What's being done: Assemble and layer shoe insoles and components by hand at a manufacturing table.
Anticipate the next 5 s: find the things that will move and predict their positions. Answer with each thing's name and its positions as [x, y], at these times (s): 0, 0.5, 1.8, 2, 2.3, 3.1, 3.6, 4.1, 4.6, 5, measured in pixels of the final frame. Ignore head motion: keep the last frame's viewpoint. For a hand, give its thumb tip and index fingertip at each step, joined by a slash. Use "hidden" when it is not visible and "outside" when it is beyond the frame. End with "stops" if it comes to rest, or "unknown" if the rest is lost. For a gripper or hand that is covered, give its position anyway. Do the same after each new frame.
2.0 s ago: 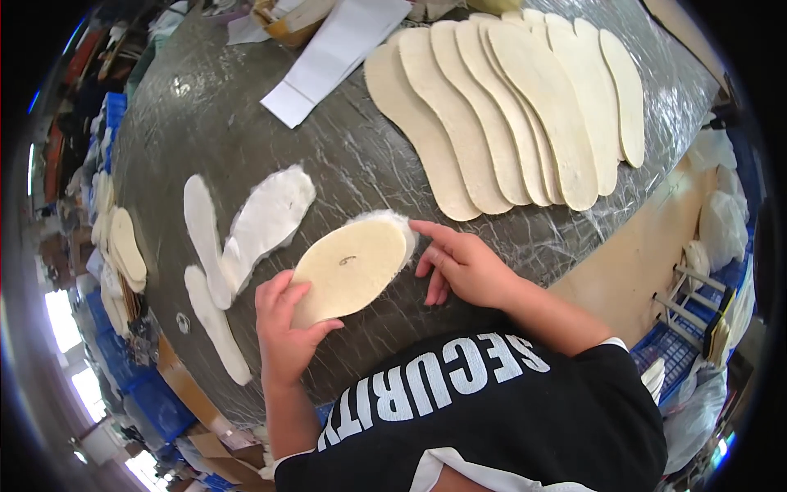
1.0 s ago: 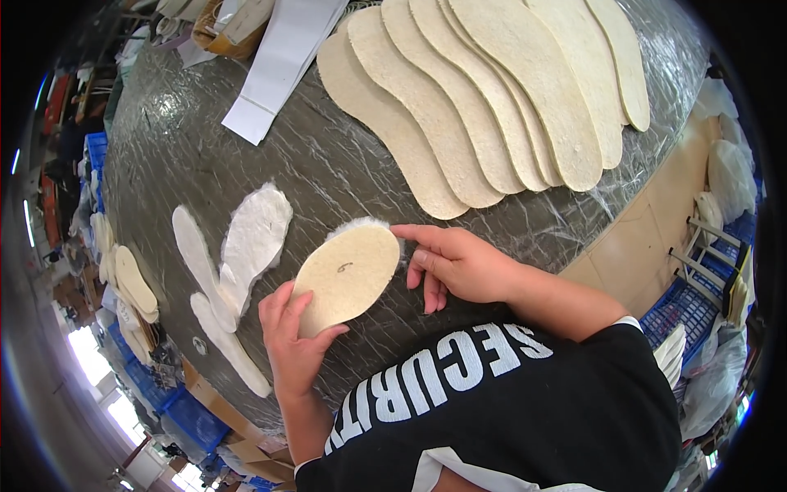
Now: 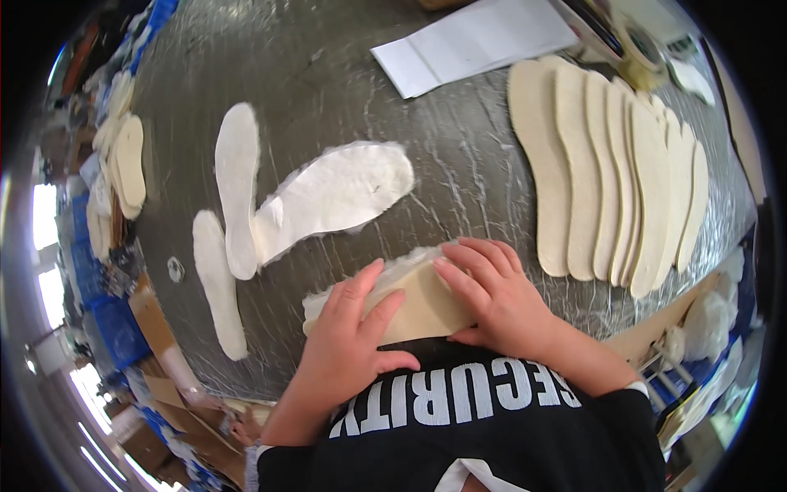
beige felt insole with white fleece layer: [403, 301] [399, 303] [391, 307] [390, 303] [387, 304] [395, 300] [384, 301] [391, 315] [403, 331] [407, 336]
left hand: [410, 357]/[396, 294] [343, 323]/[334, 307] [339, 315]/[346, 316] [343, 314]/[348, 318] [340, 315]/[346, 319] [342, 317]/[347, 318] [350, 331]/[333, 323] [337, 326]/[325, 327] [359, 339]/[350, 333] [367, 336]/[351, 332]
right hand: [461, 340]/[433, 266] [473, 341]/[454, 261] [409, 331]/[351, 295] [412, 327]/[354, 293] [412, 327]/[357, 290] [409, 327]/[360, 283] [393, 318]/[353, 262] [379, 331]/[372, 305] [376, 315]/[381, 314] [373, 312]/[381, 315]

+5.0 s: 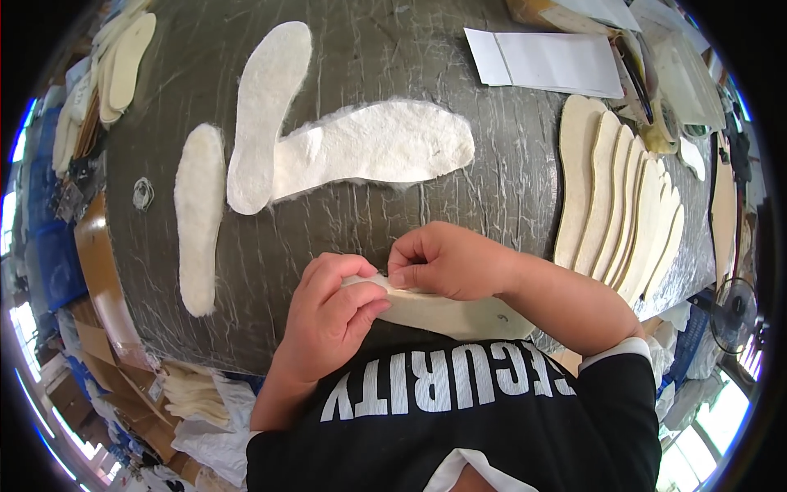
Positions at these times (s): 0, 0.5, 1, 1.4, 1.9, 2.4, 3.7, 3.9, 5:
beige felt insole with white fleece layer: [430, 310] [441, 307] [448, 298] [440, 311] [453, 303] [458, 294] [451, 291] [444, 287] [445, 315]
left hand: [382, 305]/[372, 298] [394, 304]/[384, 290] [388, 307]/[384, 297] [372, 290]/[371, 267] [389, 297]/[397, 290] [404, 282]/[404, 281] [318, 279]/[333, 266] [366, 339]/[341, 294] [372, 343]/[351, 334]
right hand: [395, 280]/[398, 285] [390, 276]/[397, 281] [397, 256]/[401, 257] [463, 314]/[457, 288] [400, 339]/[390, 324] [408, 322]/[408, 305] [409, 332]/[406, 333] [413, 321]/[402, 319] [479, 311]/[477, 288]

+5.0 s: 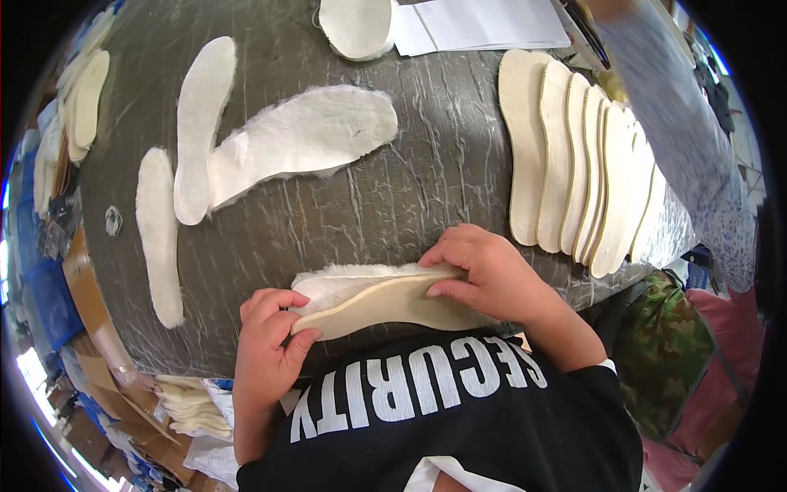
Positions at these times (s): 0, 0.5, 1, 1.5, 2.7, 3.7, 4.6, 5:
beige felt insole with white fleece layer: [396, 300] [395, 302] [394, 298] [405, 298] [402, 304] [367, 309] [377, 306] [390, 308]
left hand: [323, 336]/[304, 329] [318, 324]/[303, 317] [330, 334]/[311, 324] [337, 340]/[321, 328] [327, 316]/[320, 301] [303, 306]/[304, 283] [322, 294]/[312, 299] [331, 303]/[315, 306]
right hand: [433, 292]/[428, 267] [432, 299]/[423, 275] [402, 317]/[378, 274] [380, 284]/[391, 284] [383, 301]/[381, 292] [393, 322]/[374, 307] [389, 324]/[386, 312] [391, 328]/[378, 294]

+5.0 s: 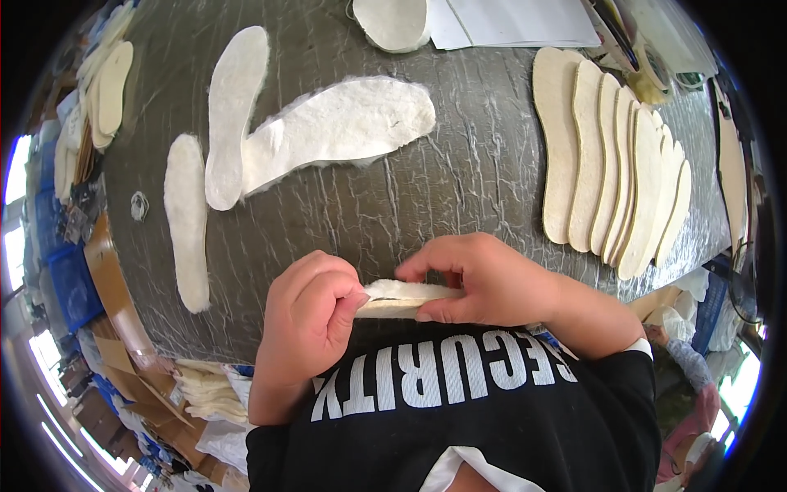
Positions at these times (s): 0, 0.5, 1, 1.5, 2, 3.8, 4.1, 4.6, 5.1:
beige felt insole with white fleece layer: [424, 299] [414, 293] [412, 294] [412, 276] [413, 284] [431, 256] [430, 255] [421, 280] [418, 287]
left hand: [366, 291]/[350, 294] [344, 354]/[355, 243] [384, 312]/[367, 243] [323, 281]/[291, 227] [323, 282]/[311, 261] [416, 270]/[432, 264] [419, 264]/[429, 255] [444, 304]/[453, 295] [434, 321]/[441, 313]
right hand: [423, 319]/[412, 285] [428, 305]/[437, 292] [410, 312]/[414, 286] [462, 308]/[438, 252] [401, 278]/[393, 251] [476, 266]/[474, 250] [468, 267]/[472, 252] [484, 262]/[455, 256] [449, 292]/[452, 295]

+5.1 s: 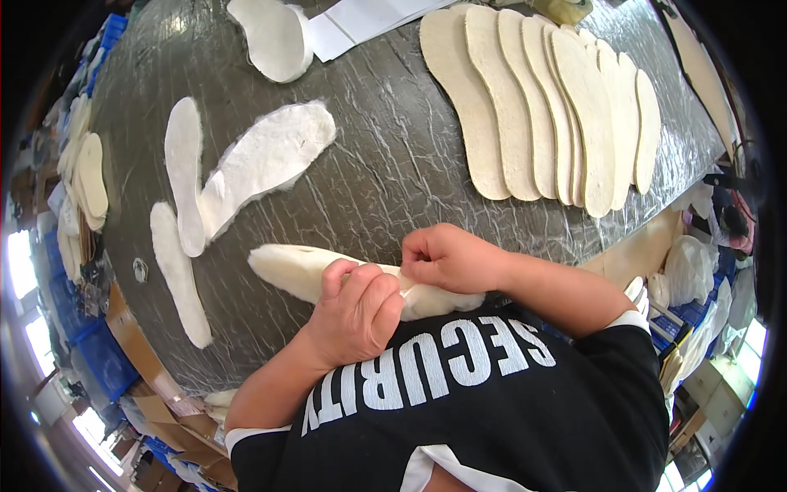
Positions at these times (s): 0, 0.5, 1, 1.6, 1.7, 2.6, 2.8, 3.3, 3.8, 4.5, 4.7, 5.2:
beige felt insole with white fleece layer: [369, 280] [362, 290] [358, 294] [360, 295] [359, 295] [358, 281] [355, 274] [382, 240] [380, 225] [395, 246] [404, 264] [427, 280]
left hand: [392, 309]/[393, 300] [383, 308]/[383, 296] [362, 315]/[342, 308] [382, 315]/[382, 291] [383, 314]/[382, 295] [378, 312]/[373, 306] [358, 300]/[349, 295] [347, 283]/[305, 254] [346, 275]/[325, 263] [330, 237]/[332, 221] [341, 261]/[349, 250] [376, 288]/[380, 280]
right hand: [403, 278]/[410, 280] [407, 328]/[402, 302] [423, 306]/[407, 295] [428, 307]/[410, 300] [422, 305]/[414, 300] [417, 306]/[403, 284] [408, 304]/[402, 278] [407, 222]/[397, 238] [468, 176]/[420, 196] [369, 229]/[330, 211] [371, 247]/[343, 242] [368, 258]/[378, 257]

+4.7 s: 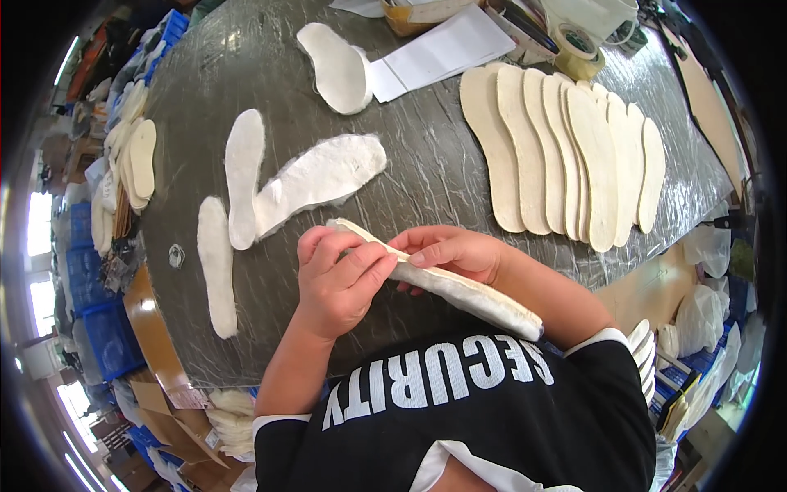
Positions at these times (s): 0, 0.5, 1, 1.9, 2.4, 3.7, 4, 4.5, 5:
beige felt insole with white fleece layer: [433, 279] [450, 299] [444, 297] [444, 288] [442, 287] [424, 298] [430, 295] [439, 294] [436, 297]
left hand: [380, 271]/[389, 260] [405, 301]/[410, 293] [369, 288]/[367, 275] [413, 363]/[408, 358] [391, 297]/[381, 284] [366, 294]/[360, 282] [386, 294]/[388, 256] [408, 292]/[408, 291] [421, 330]/[425, 324]
right hand: [407, 262]/[382, 257] [401, 275]/[409, 277] [409, 265]/[417, 265] [392, 248]/[397, 247] [386, 232]/[379, 244] [437, 306]/[417, 296] [432, 288]/[419, 295] [415, 275]/[425, 285] [424, 272]/[435, 273]

